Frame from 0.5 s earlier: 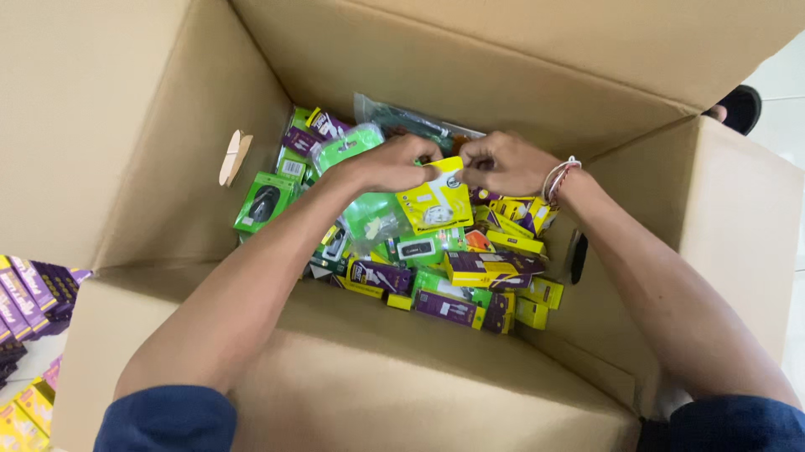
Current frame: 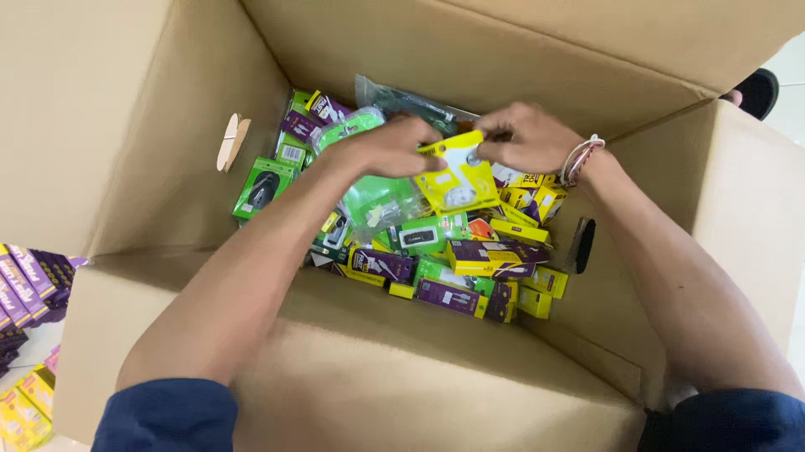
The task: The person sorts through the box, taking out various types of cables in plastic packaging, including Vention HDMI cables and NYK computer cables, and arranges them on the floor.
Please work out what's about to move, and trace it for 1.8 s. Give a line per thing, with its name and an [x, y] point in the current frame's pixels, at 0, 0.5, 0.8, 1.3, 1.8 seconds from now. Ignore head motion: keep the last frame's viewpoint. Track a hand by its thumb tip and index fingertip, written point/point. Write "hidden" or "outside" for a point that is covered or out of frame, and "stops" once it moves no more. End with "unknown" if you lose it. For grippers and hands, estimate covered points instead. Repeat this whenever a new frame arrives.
yellow earphone packet: [457, 175] [447, 205] [453, 212] [451, 210] [445, 205]
slim yellow accessory box: hidden hidden hidden [528, 243] [508, 215]
left hand: [443, 166]/[441, 168] [428, 181]/[442, 127] [442, 221]/[451, 184] [434, 224]/[435, 206] [422, 201]/[437, 183]
right hand: [470, 150]/[482, 160] [494, 198]/[486, 191] [492, 209]/[482, 188] [492, 241]/[514, 226] [493, 212]/[480, 205]

